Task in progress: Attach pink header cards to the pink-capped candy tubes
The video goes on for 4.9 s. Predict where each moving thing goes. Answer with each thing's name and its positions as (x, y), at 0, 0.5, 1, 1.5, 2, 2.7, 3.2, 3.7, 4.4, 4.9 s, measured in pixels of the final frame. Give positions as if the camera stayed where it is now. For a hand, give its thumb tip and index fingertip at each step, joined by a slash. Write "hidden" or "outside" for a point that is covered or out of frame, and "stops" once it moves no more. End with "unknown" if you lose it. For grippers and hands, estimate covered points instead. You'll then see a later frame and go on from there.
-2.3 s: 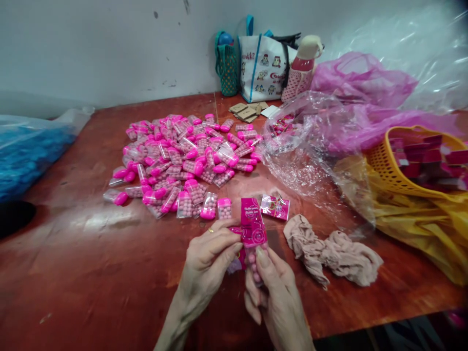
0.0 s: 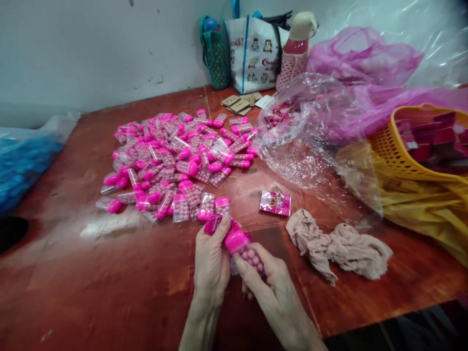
pink-capped candy tube: (244, 253) (234, 318) (225, 296) (265, 241) stops
pink-capped candy tube: (223, 208) (223, 208) (223, 208) (223, 208) (223, 208) (223, 208) (223, 208) (223, 208) (228, 215) (225, 251)
pink printed label sleeve: (217, 225) (220, 238) (203, 236) (225, 248) (233, 250) (198, 248) (224, 250) (213, 269) (181, 244) (192, 246)
left hand: (229, 215)/(228, 220) (239, 236)/(239, 245) (217, 227)/(217, 230) (235, 240)/(235, 240) (220, 244)/(217, 244) (198, 237)/(199, 240) (211, 236)/(220, 239) (198, 246)/(202, 247) (172, 238)/(176, 229) (188, 239)/(189, 224)
right hand: (240, 262)/(239, 274) (228, 327)/outside (225, 305)/(229, 321) (238, 264)/(238, 266) (249, 251)/(245, 259) (275, 251)/(272, 266) (229, 263)/(228, 270) (241, 279)/(233, 294) (227, 224)/(225, 215) (220, 253)/(215, 239)

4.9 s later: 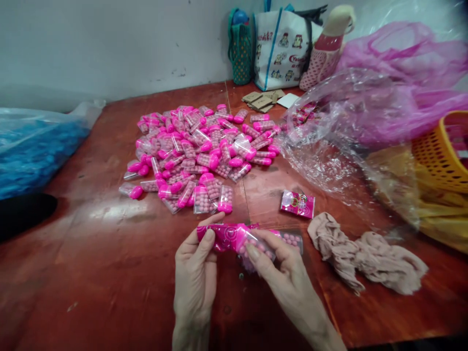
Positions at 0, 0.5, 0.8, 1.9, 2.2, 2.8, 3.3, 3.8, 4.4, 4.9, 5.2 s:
pink-capped candy tube: (254, 245) (248, 249) (251, 246) (259, 254) (253, 249) (256, 248) (254, 243) (258, 255) (271, 272) stops
pink printed label sleeve: (219, 237) (218, 229) (222, 222) (231, 218) (238, 218) (241, 215) (243, 213) (221, 210) (250, 226) (251, 276) (245, 296)
left hand: (216, 229)/(216, 215) (221, 223)/(222, 214) (235, 228)/(242, 224) (241, 234)/(246, 229) (245, 228)/(249, 224) (250, 229)/(253, 233) (249, 227)/(256, 227) (222, 224)/(229, 224) (254, 249)/(258, 246) (235, 258)/(238, 257) (234, 282)/(234, 281)
right hand: (249, 247)/(242, 233) (242, 259)/(241, 242) (245, 255)/(241, 248) (264, 243)/(250, 270) (250, 252)/(247, 267) (258, 244)/(250, 247) (255, 240)/(246, 249) (260, 257)/(259, 265) (268, 249)/(257, 238) (275, 285)/(268, 281) (278, 294)/(254, 287)

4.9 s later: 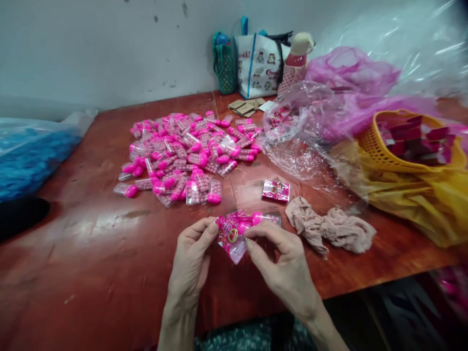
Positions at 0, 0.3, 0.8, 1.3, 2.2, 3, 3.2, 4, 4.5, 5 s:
pink-capped candy tube: (247, 233) (247, 233) (247, 233) (247, 233) (252, 235) (244, 239) (243, 237) (245, 238) (242, 236) (239, 239)
pink printed label sleeve: (232, 237) (228, 251) (191, 245) (206, 253) (208, 234) (220, 232) (217, 230) (225, 225) stops
left hand: (220, 225)/(223, 226) (218, 241)/(218, 241) (178, 243)/(172, 240) (187, 236)/(188, 239) (196, 229)/(194, 226) (215, 226)/(211, 219) (227, 226)/(220, 217) (235, 234)/(236, 235) (236, 232)/(238, 231) (232, 232)/(236, 237)
right hand: (250, 241)/(244, 238) (253, 248)/(235, 245) (222, 263)/(224, 251) (219, 267)/(227, 280) (250, 241)/(252, 240) (241, 247)/(239, 239) (239, 247)/(239, 242) (240, 249)/(236, 243) (243, 253)/(244, 236) (244, 250)/(245, 241)

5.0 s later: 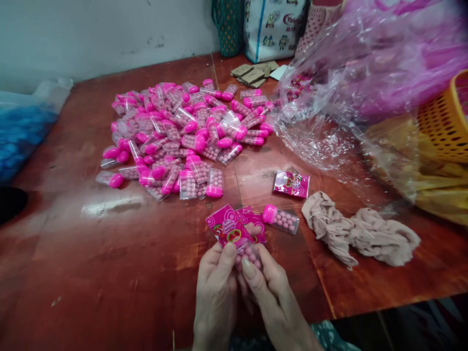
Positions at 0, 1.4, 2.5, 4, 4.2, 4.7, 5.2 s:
pink printed label sleeve: hidden hidden (252, 249) (252, 253) (251, 237) (249, 257) (238, 252)
left hand: (236, 244)/(241, 249) (250, 253)/(254, 242) (212, 316)/(207, 298) (249, 247)/(248, 238) (246, 244)/(250, 242) (249, 252)/(241, 242) (238, 246)/(238, 245)
right hand: (251, 265)/(251, 247) (250, 258)/(241, 264) (350, 221)/(343, 230) (253, 241)/(249, 242) (250, 250)/(248, 241) (254, 252)/(254, 277) (246, 256)/(239, 272)

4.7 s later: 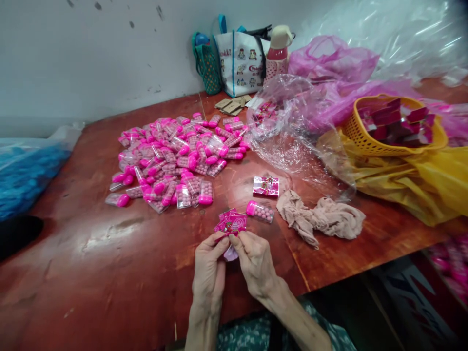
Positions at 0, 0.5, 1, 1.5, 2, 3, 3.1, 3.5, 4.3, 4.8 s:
pink-capped candy tube: (260, 211) (260, 211) (260, 211) (260, 211) (260, 211) (256, 213) (255, 216) (239, 241) stops
pink printed label sleeve: (231, 242) (223, 239) (226, 237) (217, 237) (214, 233) (202, 233) (200, 233) (206, 239) (206, 229) (205, 226)
left hand: (230, 237)/(225, 233) (223, 234)/(223, 235) (221, 238)/(213, 227) (213, 240)/(210, 248) (206, 234)/(203, 233) (194, 229)/(195, 225) (191, 230)/(194, 225) (198, 236)/(200, 229) (204, 230)/(210, 219) (210, 234)/(224, 225)
right hand: (234, 237)/(236, 257) (229, 242)/(224, 255) (232, 234)/(228, 247) (224, 243)/(228, 243) (233, 233)/(234, 235) (259, 216)/(262, 210) (259, 219)/(262, 216) (241, 244)/(244, 245) (233, 249)/(232, 233) (233, 250)/(227, 235)

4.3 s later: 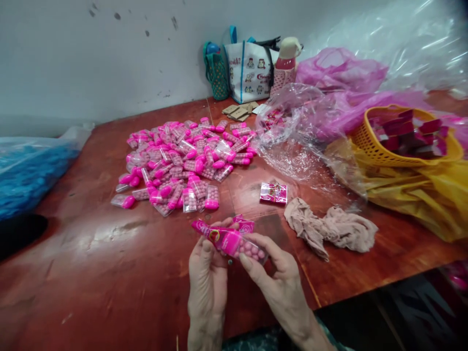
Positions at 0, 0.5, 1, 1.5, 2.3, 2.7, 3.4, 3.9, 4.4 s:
pink-capped candy tube: (246, 248) (246, 249) (244, 249) (243, 251) (234, 291) (228, 262) (231, 256) (236, 256) (250, 257)
pink printed label sleeve: (216, 236) (216, 233) (214, 235) (214, 233) (196, 260) (204, 239) (210, 235) (219, 229) (248, 227)
left hand: (214, 236)/(219, 225) (221, 241)/(234, 232) (234, 241)/(232, 230) (231, 239)/(234, 232) (213, 260)/(240, 267) (204, 243)/(230, 240) (213, 245)/(238, 235) (226, 245)/(244, 240) (252, 250)/(255, 257)
right hand: (244, 258)/(243, 241) (244, 259)/(238, 242) (240, 259)/(234, 245) (239, 260)/(231, 238) (223, 297)/(221, 294) (224, 271)/(218, 268) (229, 262)/(227, 277) (247, 258)/(241, 255) (258, 237)/(245, 251)

